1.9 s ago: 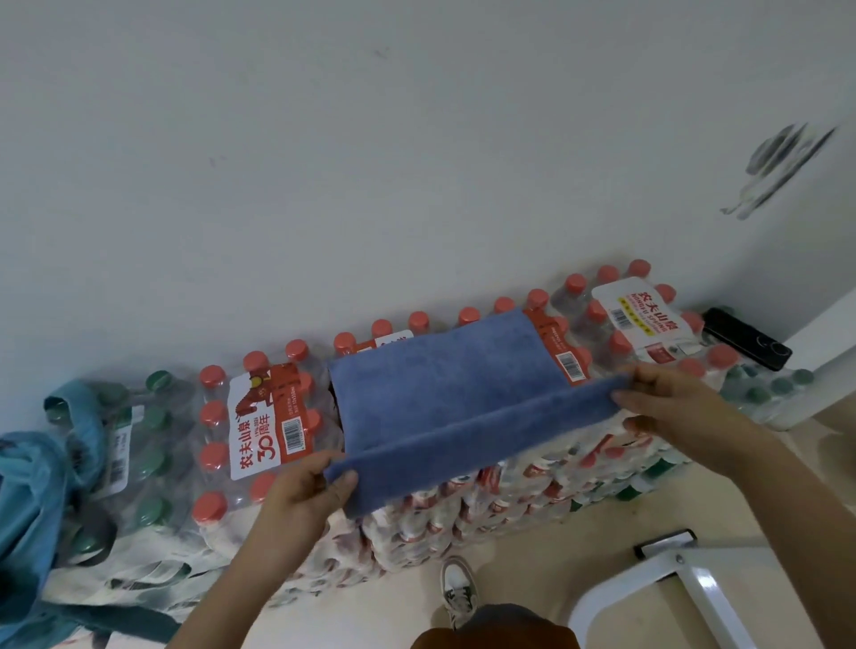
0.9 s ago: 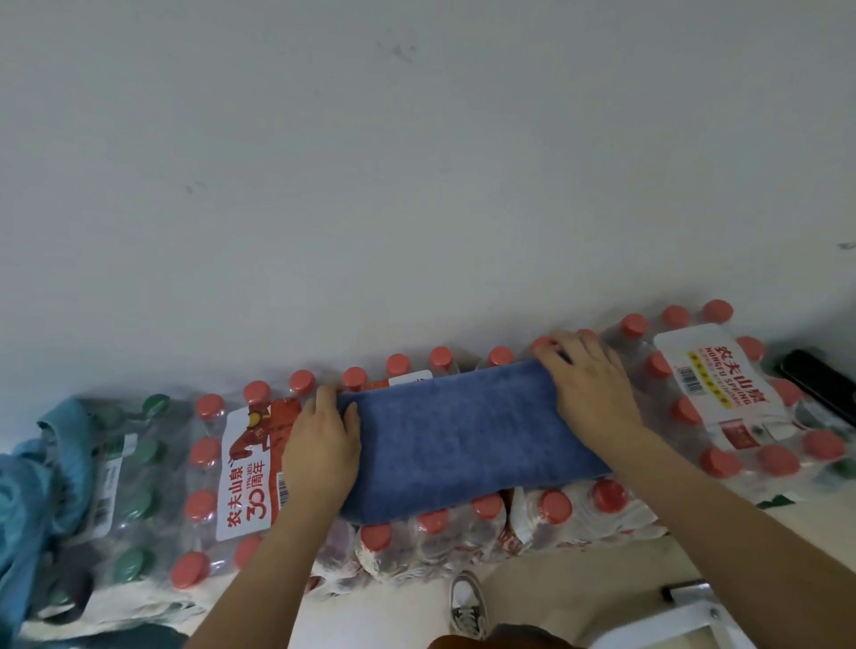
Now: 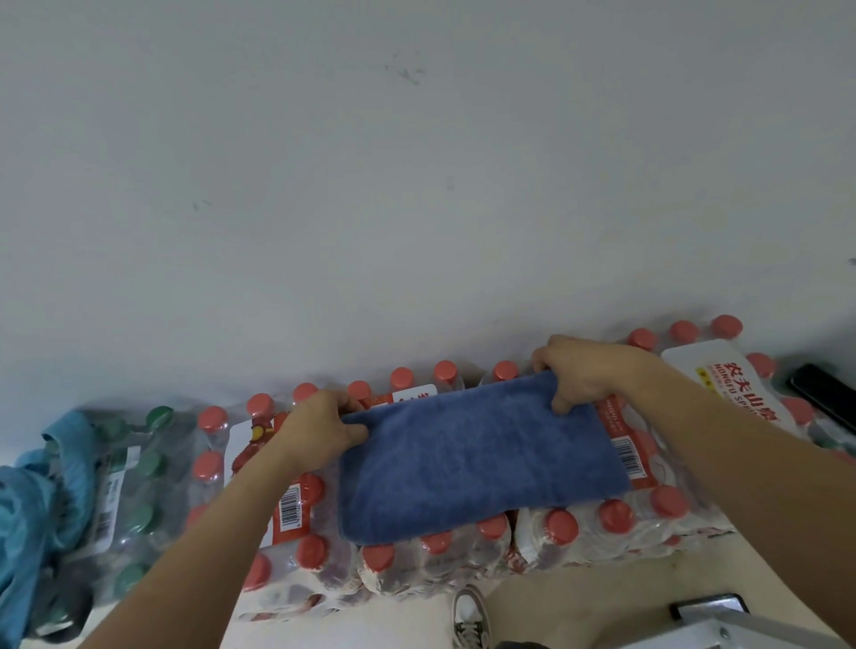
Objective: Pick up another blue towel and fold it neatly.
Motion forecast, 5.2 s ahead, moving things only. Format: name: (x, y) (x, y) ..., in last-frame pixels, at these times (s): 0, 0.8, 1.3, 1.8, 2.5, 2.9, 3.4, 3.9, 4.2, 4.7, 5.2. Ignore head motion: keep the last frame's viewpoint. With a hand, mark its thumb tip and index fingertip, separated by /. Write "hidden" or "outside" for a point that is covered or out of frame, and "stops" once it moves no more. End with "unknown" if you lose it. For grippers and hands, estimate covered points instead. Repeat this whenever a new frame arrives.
blue towel: (475, 458) (476, 417) (471, 464) (478, 462) (381, 472) (335, 490) (354, 483) (377, 477) (385, 479) (391, 482) (384, 491)
left hand: (361, 426)/(368, 420) (357, 493)/(381, 471) (415, 474)/(431, 452) (376, 453)/(348, 403) (267, 455)/(245, 415) (272, 440)/(250, 386) (324, 429)/(341, 358) (394, 410)/(414, 391) (409, 400)/(414, 394) (415, 400)/(430, 385) (407, 425)/(423, 389)
right hand: (555, 411)/(545, 381) (619, 439)/(602, 429) (552, 440)/(548, 406) (429, 453)/(459, 404) (288, 489)/(317, 420) (277, 451)/(262, 446) (376, 468)/(361, 478) (426, 461)/(435, 463) (434, 470)/(441, 472) (442, 460)/(458, 420) (420, 452)/(446, 423)

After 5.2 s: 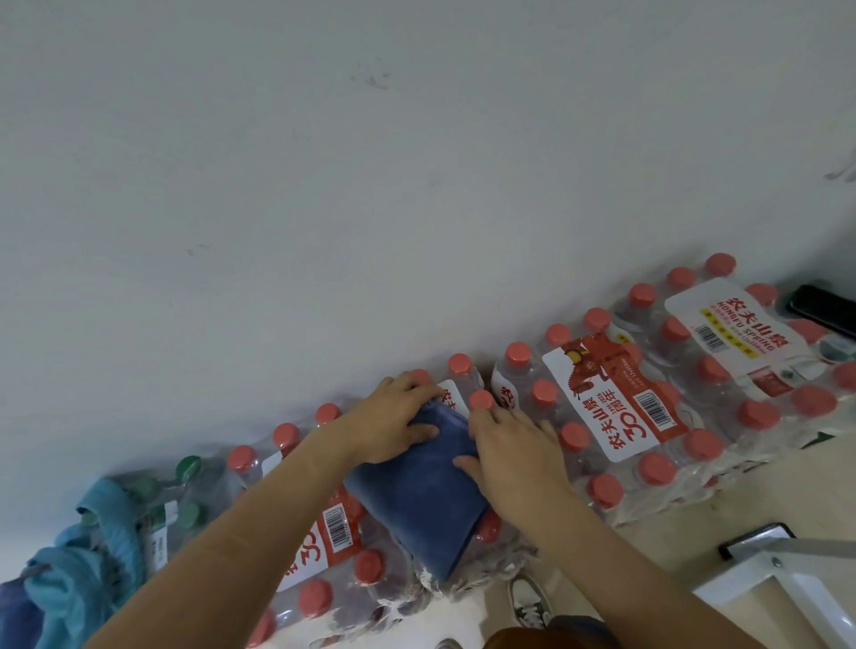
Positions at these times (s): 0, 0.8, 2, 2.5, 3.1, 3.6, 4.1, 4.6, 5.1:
blue towel: (425, 492) (422, 379) (429, 455) (432, 447) (434, 441) (419, 409) (434, 433) (434, 439) (421, 432)
left hand: (434, 424)/(441, 386) (380, 420)/(393, 406) (409, 464)/(394, 490) (401, 446)/(395, 441) (393, 431)/(374, 414) (390, 435)/(377, 413) (414, 456)/(402, 427) (396, 450)/(378, 412) (390, 467)/(393, 428)
right hand: (453, 447)/(471, 414) (479, 409)/(455, 395) (449, 489)/(438, 457) (449, 422)/(459, 429) (450, 410)/(455, 386) (458, 404)/(451, 386) (469, 451)/(467, 440) (454, 438)/(454, 381) (432, 441)/(432, 385)

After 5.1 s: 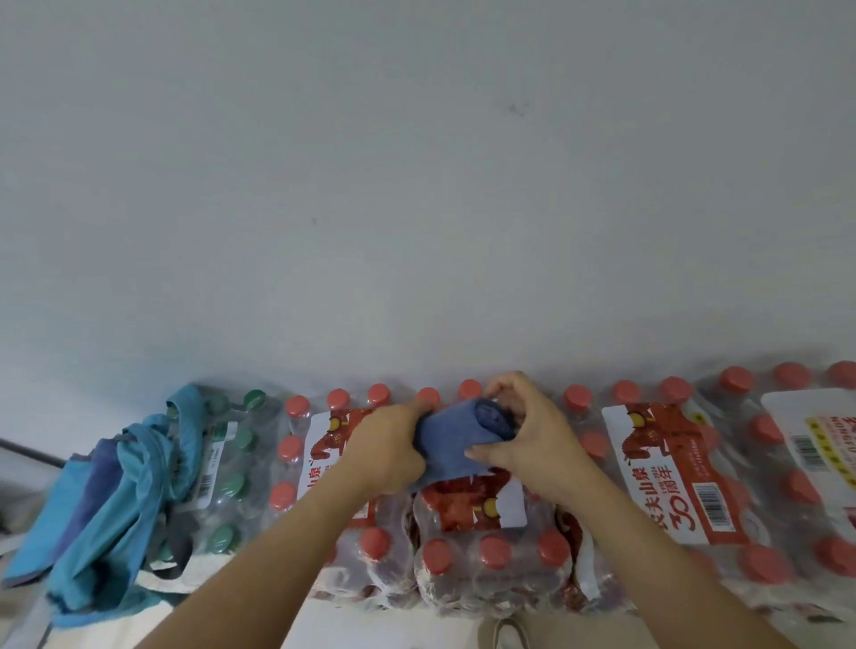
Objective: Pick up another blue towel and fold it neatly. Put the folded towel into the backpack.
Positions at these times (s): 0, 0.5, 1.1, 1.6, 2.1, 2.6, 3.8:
blue towel: (457, 438) (220, 496) outside (3, 510) (87, 501) (80, 490) (80, 490)
turquoise backpack: (114, 515) (114, 515) (114, 515) (99, 524) (27, 520) (79, 514) (63, 478)
left hand: (419, 459)/(433, 425) (226, 516)/(209, 439) outside (26, 491)/(16, 475) (106, 482)/(91, 438) (37, 509)/(34, 502) (132, 328)/(101, 356)
right hand: (466, 449)/(482, 397) (236, 494)/(222, 429) outside (131, 490)/(141, 484) (94, 425)/(105, 427) (90, 479)/(118, 405) (234, 316)/(200, 296)

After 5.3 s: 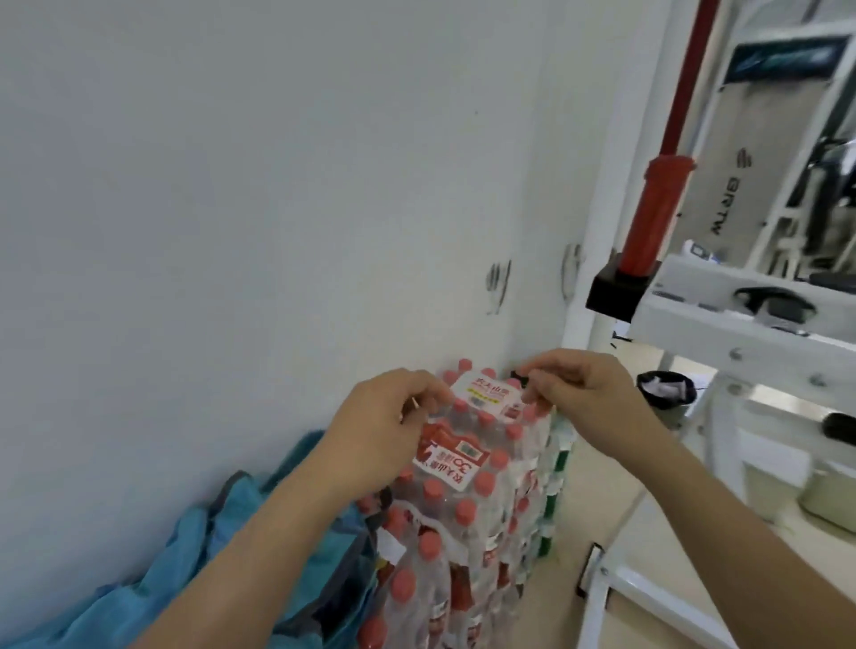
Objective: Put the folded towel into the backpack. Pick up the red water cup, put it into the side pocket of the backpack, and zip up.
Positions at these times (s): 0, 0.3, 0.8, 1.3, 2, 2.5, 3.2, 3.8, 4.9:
red water cup: (655, 217) (655, 217) (655, 217) (661, 208) (635, 235) (555, 326) (444, 393) (416, 380) (391, 390)
left hand: (422, 404)/(456, 405) (552, 385)/(583, 393) (601, 342)/(627, 339) (651, 259)/(638, 235) (638, 262)/(629, 275) (572, 359)/(543, 323) (362, 529)/(375, 508) (436, 373)/(405, 335) (400, 381)/(345, 345)
right hand: (532, 375)/(518, 376) (683, 324)/(668, 321) (690, 260)/(687, 251) (637, 223)/(661, 212) (649, 211)/(629, 219) (547, 319)/(541, 299) (422, 413)/(440, 369) (406, 423)/(403, 383) (398, 407)/(407, 359)

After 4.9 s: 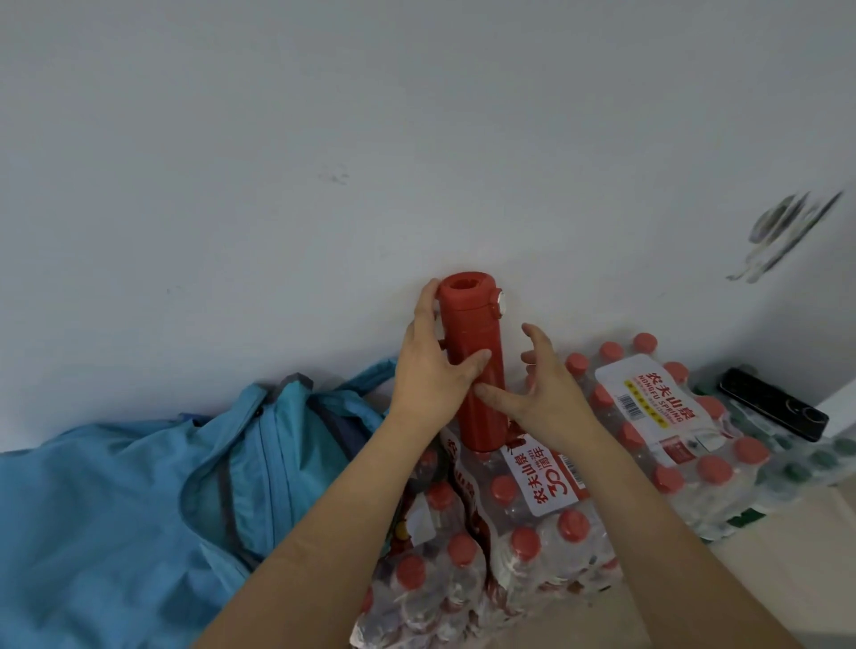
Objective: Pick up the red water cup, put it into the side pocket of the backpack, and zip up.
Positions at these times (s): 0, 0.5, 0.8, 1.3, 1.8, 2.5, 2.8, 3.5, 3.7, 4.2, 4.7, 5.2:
turquoise backpack: (167, 515) (167, 515) (167, 515) (167, 515) (184, 553) (185, 555) (146, 584) (173, 474) (190, 463) (211, 445) (197, 475) (197, 506)
red water cup: (475, 359) (488, 355) stops
left hand: (491, 352)/(434, 278) (494, 388)/(462, 330) (498, 393)/(465, 331) (429, 376)/(418, 315) (188, 560)/(267, 516) (337, 515)/(343, 468) (263, 488)/(302, 377) outside (3, 378)/outside (60, 328)/(21, 251) outside outside
right hand: (474, 386)/(526, 319) (474, 400)/(501, 339) (475, 407)/(506, 339) (485, 400)/(548, 336) (322, 482)/(397, 425) (360, 443)/(339, 452) (250, 479)/(237, 427) (8, 294)/outside (81, 252)/(27, 224) (87, 271)/(83, 244) (186, 406)/(219, 363) (233, 423)/(219, 377)

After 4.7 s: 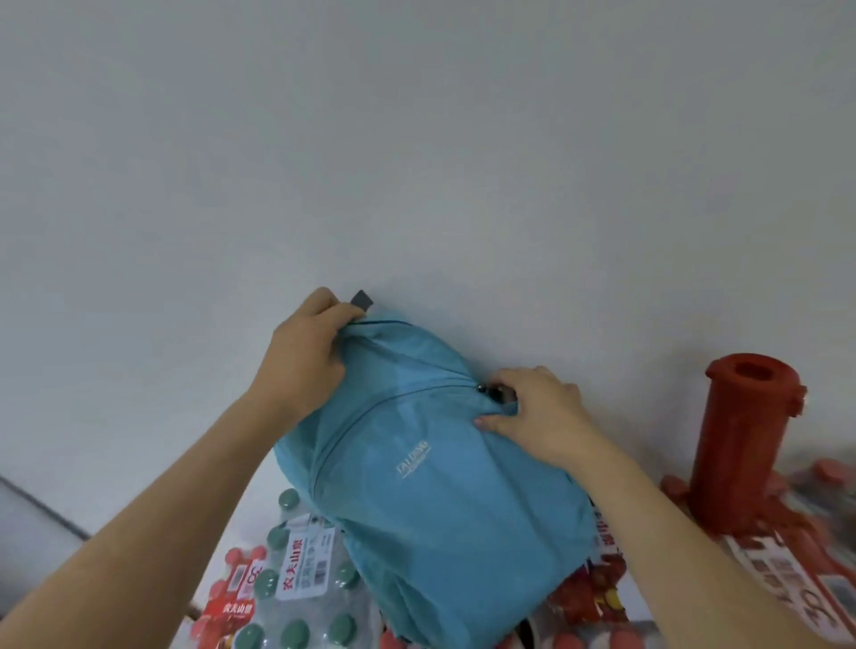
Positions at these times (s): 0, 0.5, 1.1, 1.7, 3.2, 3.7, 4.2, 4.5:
turquoise backpack: (435, 482) (434, 508) (429, 482) (511, 494) (510, 485) (509, 480) stops
red water cup: (740, 442) (740, 442) (740, 442) (740, 442) (740, 442) (740, 442) (740, 442) (754, 393)
left hand: (325, 344)/(359, 314) (321, 393)/(336, 347) (396, 308)/(437, 269) (453, 366)/(437, 287) (663, 441)/(626, 440) (622, 346)/(591, 362) (581, 361)/(593, 372) (585, 369)/(606, 383)
right hand: (468, 420)/(484, 391) (506, 442)/(497, 403) (362, 482)/(455, 334) (521, 376)/(505, 368) (648, 440)/(646, 412) (620, 427)/(604, 419) (731, 420)/(846, 361) (712, 389)/(761, 338)

